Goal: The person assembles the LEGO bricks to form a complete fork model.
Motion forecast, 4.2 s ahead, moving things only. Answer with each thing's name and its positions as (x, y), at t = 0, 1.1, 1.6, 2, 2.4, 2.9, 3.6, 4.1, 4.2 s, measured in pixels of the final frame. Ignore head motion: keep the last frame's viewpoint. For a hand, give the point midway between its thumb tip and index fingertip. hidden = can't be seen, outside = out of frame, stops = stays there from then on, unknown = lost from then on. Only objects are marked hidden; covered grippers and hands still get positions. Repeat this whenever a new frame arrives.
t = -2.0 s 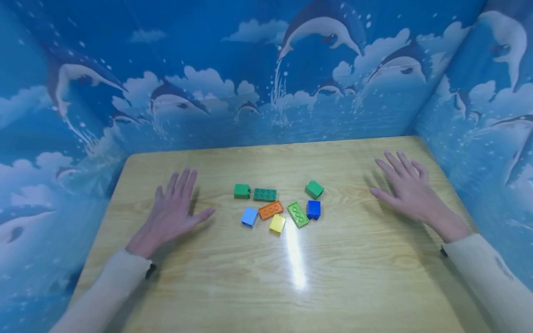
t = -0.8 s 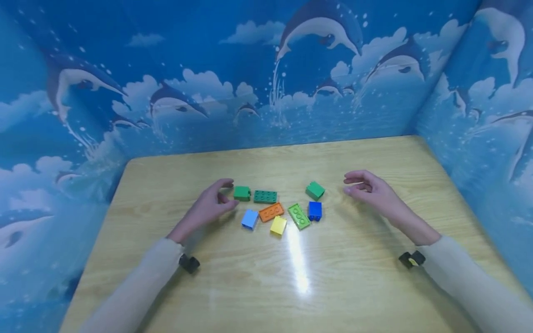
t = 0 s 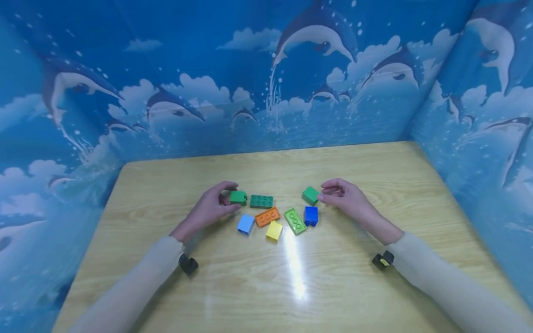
green square brick: (238, 198) (232, 199) (220, 205) (213, 208) (203, 212) stops
green square brick: (311, 195) (312, 194) (313, 194) (314, 194) (315, 195) (318, 194) (317, 186) (304, 189) (302, 189)
left hand: (238, 196) (231, 200) (218, 204) (209, 207) (202, 213) stops
right hand: (320, 192) (310, 194) (312, 194) (313, 194) (315, 194) (319, 191) (320, 184) (307, 187) (305, 188)

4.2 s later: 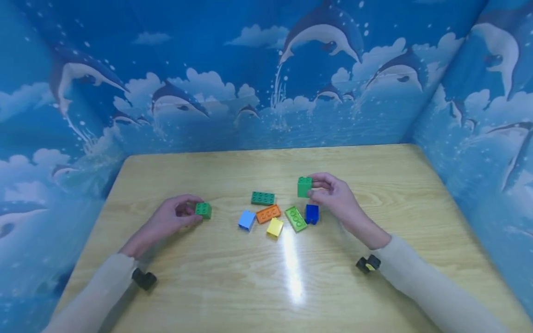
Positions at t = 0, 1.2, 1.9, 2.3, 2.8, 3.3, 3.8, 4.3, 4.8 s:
green square brick: (305, 187) (259, 198) (229, 202) (212, 202) (204, 202) (201, 202) stops
right hand: (307, 186) (262, 196) (231, 199) (215, 199) (203, 200) (201, 201) stops

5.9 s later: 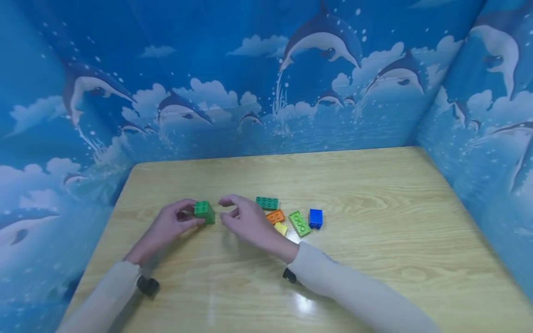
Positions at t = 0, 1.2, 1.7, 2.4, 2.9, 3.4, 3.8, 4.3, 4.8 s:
orange flat brick: (274, 217) (274, 217) (274, 217) (274, 217) (274, 217) (272, 218) (271, 216) (268, 211) (262, 203)
dark blue square brick: (316, 218) (316, 218) (316, 218) (316, 218) (321, 214) stops
left hand: (202, 213) (223, 218) (248, 223) (260, 221) (264, 223) (265, 222) (264, 219) (261, 213) (254, 205)
right hand: (217, 208) (290, 216) (303, 225) (305, 231) (304, 231) (303, 228) (306, 227) (310, 218) (317, 214)

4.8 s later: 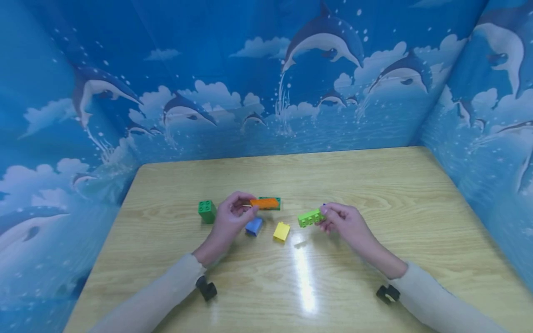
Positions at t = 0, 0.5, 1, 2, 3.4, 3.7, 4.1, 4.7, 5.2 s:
orange flat brick: (264, 203) (263, 204) (260, 205) (266, 238) (272, 255) stops
lime green flat brick: (311, 217) (308, 222) (307, 223) (305, 235) (303, 251) stops
left hand: (256, 204) (254, 203) (253, 205) (258, 232) (265, 257) (267, 256) (268, 256) (267, 255) (263, 256)
right hand: (319, 213) (315, 218) (313, 217) (311, 229) (309, 253) (307, 255) (306, 254) (307, 250) (325, 223)

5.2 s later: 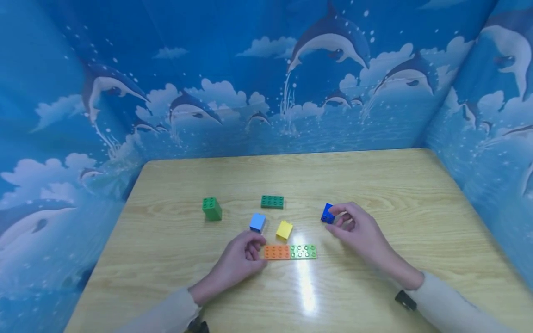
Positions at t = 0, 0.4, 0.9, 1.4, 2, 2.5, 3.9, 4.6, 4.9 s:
dark blue square brick: (329, 214) (329, 214) (330, 213) (327, 213) (333, 211) (328, 216) (315, 245) (312, 247) (312, 248)
right hand: (328, 222) (331, 212) (329, 216) (327, 211) (330, 205) (328, 210) (314, 247) (312, 251) (312, 252)

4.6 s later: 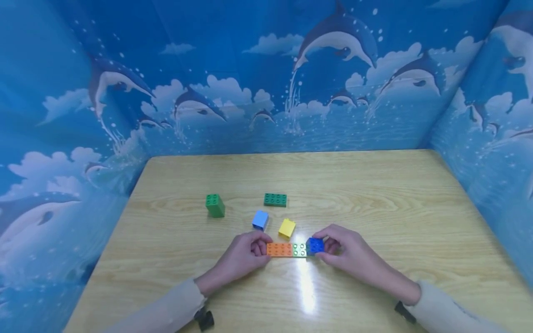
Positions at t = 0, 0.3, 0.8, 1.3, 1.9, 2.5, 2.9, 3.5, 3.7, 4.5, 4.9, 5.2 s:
right hand: (315, 250) (315, 251) (313, 250) (312, 248) (313, 248) (312, 246) (312, 246) (311, 246) (311, 245) (299, 224) (289, 224) (287, 226)

